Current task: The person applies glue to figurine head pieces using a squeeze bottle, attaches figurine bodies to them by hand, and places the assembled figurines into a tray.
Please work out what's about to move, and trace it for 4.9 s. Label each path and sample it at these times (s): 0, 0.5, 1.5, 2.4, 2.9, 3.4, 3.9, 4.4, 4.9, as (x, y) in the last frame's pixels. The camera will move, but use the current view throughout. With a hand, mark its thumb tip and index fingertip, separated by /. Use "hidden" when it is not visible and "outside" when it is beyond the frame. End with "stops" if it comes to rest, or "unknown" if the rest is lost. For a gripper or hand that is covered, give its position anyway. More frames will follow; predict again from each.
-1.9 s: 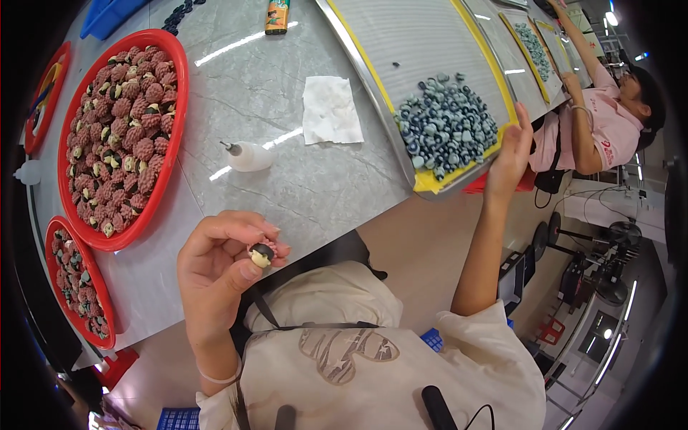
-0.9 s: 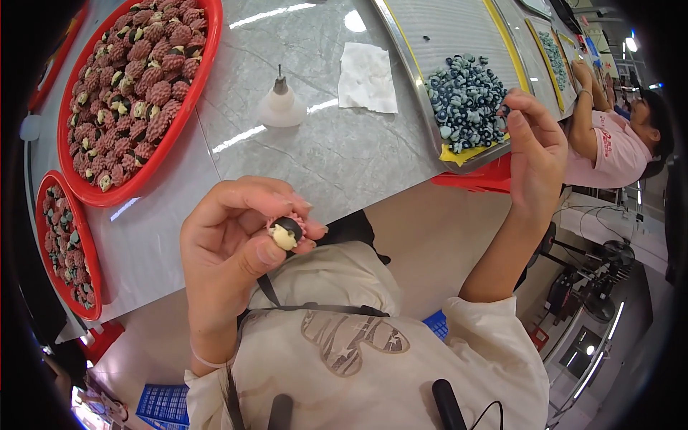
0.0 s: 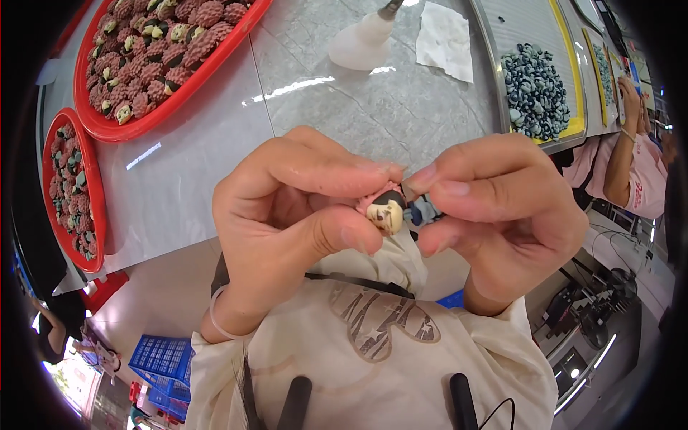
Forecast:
white squeeze glue bottle: (362, 42) (362, 42) (362, 42) (344, 38) (502, 99) (505, 148) (560, 118) (378, 62) (378, 62)
pink-capped figurine head: (385, 210) (381, 220) (310, 217) hidden hidden hidden hidden hidden hidden
small blue figurine body: (421, 212) (401, 221) (342, 239) hidden hidden hidden hidden hidden hidden
pink-capped figurine head: hidden hidden hidden (141, 97) (268, 161) (303, 179) (298, 178) (313, 188) (323, 179)
left hand: (379, 259)/(352, 179) (377, 244)/(355, 207) (346, 290)/(324, 178) (155, 88)/(142, 64) (263, 184)/(288, 130) (291, 208)/(298, 143) (302, 195)/(301, 145) (302, 202)/(294, 160) (319, 195)/(309, 152)
right hand: (412, 242)/(456, 197) (383, 241)/(434, 222) (362, 226)/(374, 217) (360, 77)/(364, 29) (554, 135)/(503, 52) (580, 191)/(531, 66) (562, 172)/(549, 85) (489, 94)/(505, 61) (561, 115)/(566, 99)

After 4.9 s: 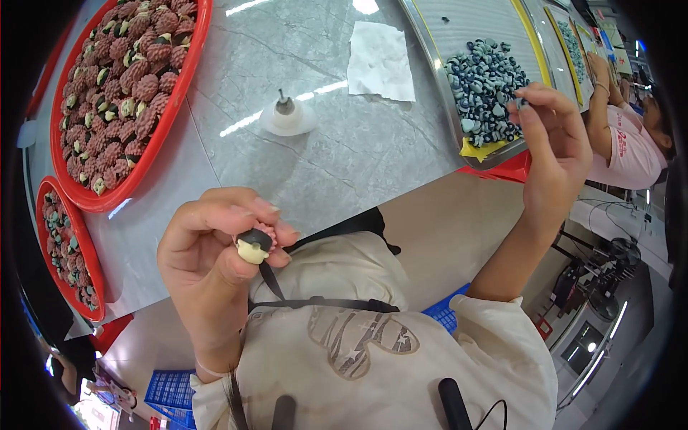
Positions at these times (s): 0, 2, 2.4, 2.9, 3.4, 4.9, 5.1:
pink-capped figurine head: (255, 244) (286, 267) (292, 261) (286, 260) (284, 263) (273, 270) (281, 271)
small blue figurine body: (519, 103) (306, 263) (308, 257) (311, 258) (323, 249) (299, 265) (301, 267)
left hand: (247, 265)/(244, 217) (284, 283)/(269, 251) (289, 273)/(277, 249) (287, 290)/(272, 237) (287, 291)/(263, 245) (268, 297)/(266, 248) (276, 287)/(264, 259)
right hand: (520, 113)/(524, 93) (303, 281)/(322, 262) (307, 264)/(324, 254) (312, 290)/(330, 256) (336, 276)/(350, 240) (297, 303)/(315, 267) (295, 302)/(313, 269)

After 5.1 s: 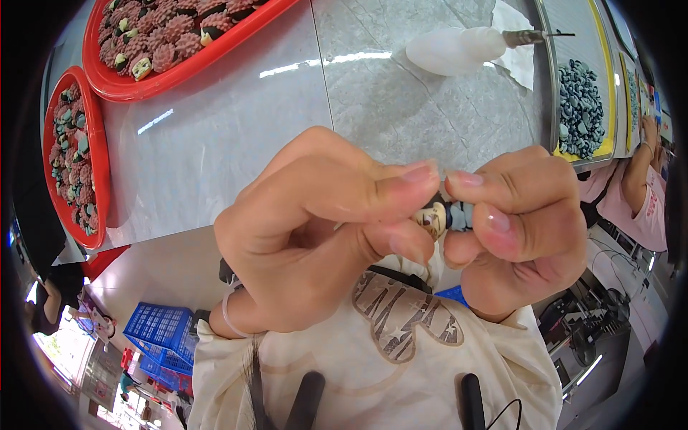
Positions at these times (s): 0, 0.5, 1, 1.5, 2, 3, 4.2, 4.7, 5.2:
white squeeze glue bottle: (456, 51) (456, 51) (456, 51) (456, 51) (456, 51) (456, 51) (580, 228) (621, 191) (446, 67)
pink-capped figurine head: (432, 216) (429, 217) (414, 225) (417, 229) (403, 200) hidden hidden hidden hidden
small blue figurine body: (459, 216) (453, 212) (449, 227) (446, 229) (437, 200) hidden hidden hidden hidden
left hand: (422, 236)/(404, 196) (398, 214)/(407, 193) (416, 262)/(395, 188) (413, 269)/(392, 203) (418, 217)/(399, 172) unknown
right hand: (429, 259)/(482, 221) (416, 258)/(473, 225) (430, 253)/(454, 196) (450, 217)/(467, 211) (429, 217)/(452, 178) (566, 146)/(570, 123) (589, 294)/(609, 157) (626, 251)/(635, 148) (491, 97)/(512, 60)

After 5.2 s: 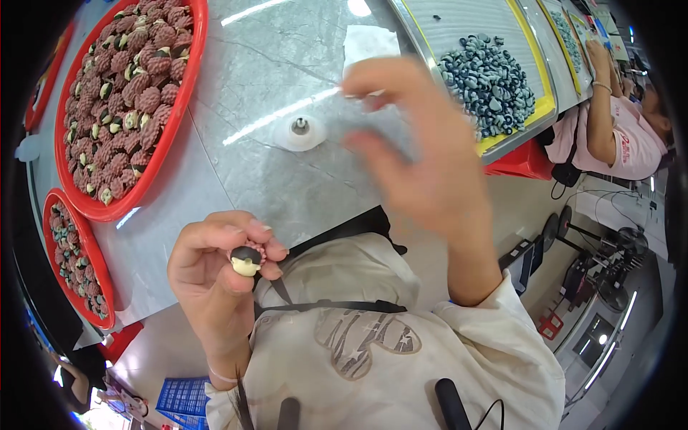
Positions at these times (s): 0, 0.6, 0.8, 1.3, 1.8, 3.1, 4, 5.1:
white squeeze glue bottle: (301, 132) (301, 132) (301, 132) (301, 132) (301, 132) (301, 132) (423, 171) (417, 226)
pink-capped figurine head: (247, 259) (248, 254) (250, 260) (301, 263) (292, 272) hidden hidden hidden
small blue figurine body: hidden hidden hidden (429, 213) (320, 273) hidden hidden hidden
pink-capped figurine head: hidden hidden hidden hidden hidden (69, 162) (240, 252) (242, 258)
left hand: (236, 279)/(235, 230) (242, 279)/(240, 229) (243, 281)/(240, 230) (291, 289)/(286, 219) (293, 322)/(282, 247) (59, 163)/(62, 154) (246, 281)/(239, 222) (237, 281)/(238, 217)
right hand: (362, 133)/(357, 94) (496, 104)/(487, 79) (492, 95)/(482, 73) (461, 235)/(442, 174) (325, 286)/(332, 277) (346, 139)/(351, 90) (499, 190)/(421, 96) (439, 252)/(430, 145)

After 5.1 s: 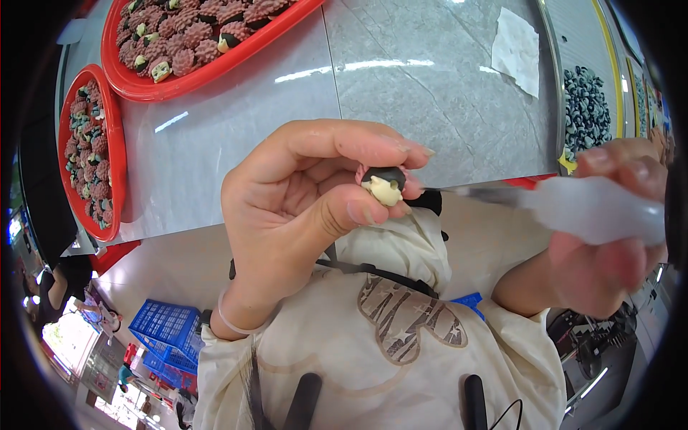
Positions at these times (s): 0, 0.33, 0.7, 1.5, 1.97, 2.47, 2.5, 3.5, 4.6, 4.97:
white squeeze glue bottle: (593, 209) (502, 81) (494, 87) (494, 87) (494, 87) (494, 87) (494, 87) (494, 87) (494, 87) (472, 89)
pink-capped figurine head: (383, 184) (398, 188) (398, 190) (402, 197) (398, 195) (410, 200) (414, 202) (431, 217) hidden hidden
small blue figurine body: hidden hidden hidden hidden hidden (603, 142) (601, 147) (458, 223) hidden hidden
left hand: (392, 211)/(372, 134) (405, 220)/(391, 159) (409, 211)/(379, 158) (406, 220)/(391, 169) (403, 216)/(391, 168) (413, 227)/(405, 173) (415, 229)/(409, 173) (429, 270)/(412, 188) outside (202, 23)/(197, 3)
right hand: (591, 238)/(598, 148) (490, 103)/(537, 81) (598, 147)/(604, 130) (593, 137)/(593, 122) (591, 133)/(592, 117) (611, 152)/(609, 123) (609, 155)/(607, 126) (462, 223)/(495, 221) (611, 200)/(593, 155) (468, 109)/(480, 64)

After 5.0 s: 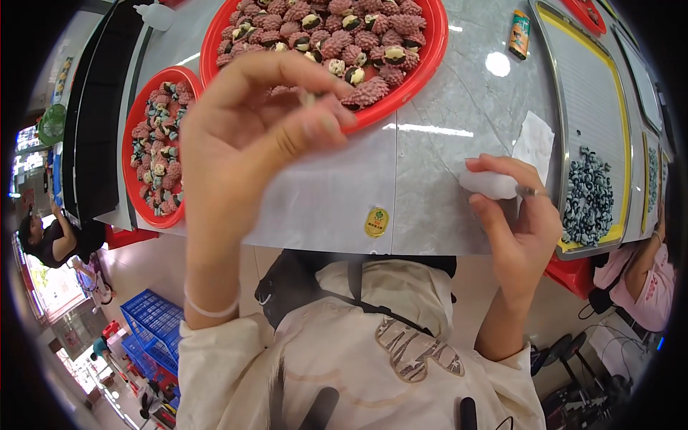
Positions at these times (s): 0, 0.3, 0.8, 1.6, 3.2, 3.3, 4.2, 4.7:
white squeeze glue bottle: (489, 184) (533, 211) (548, 256) (562, 217) (512, 190) stops
pink-capped figurine head: (313, 102) (392, 205) (427, 244) (434, 244) (450, 265) (450, 267) (452, 274) (169, 162)
small blue figurine body: hidden hidden hidden hidden (548, 266) (544, 268) (467, 278) (165, 178)
left hand: (337, 118)/(325, 89) (400, 226)/(395, 187) (429, 260)/(427, 208) (436, 257)/(432, 211) (453, 274)/(442, 229) (453, 276)/(443, 230) (450, 296)/(441, 248) (192, 201)/(206, 144)
right hand: (484, 197)/(499, 163) (541, 232)/(545, 166) (578, 286)/(570, 209) (573, 244)/(590, 212) (562, 282)/(565, 250) (557, 286)/(559, 254) (465, 281)/(490, 281) (508, 351)/(531, 298)

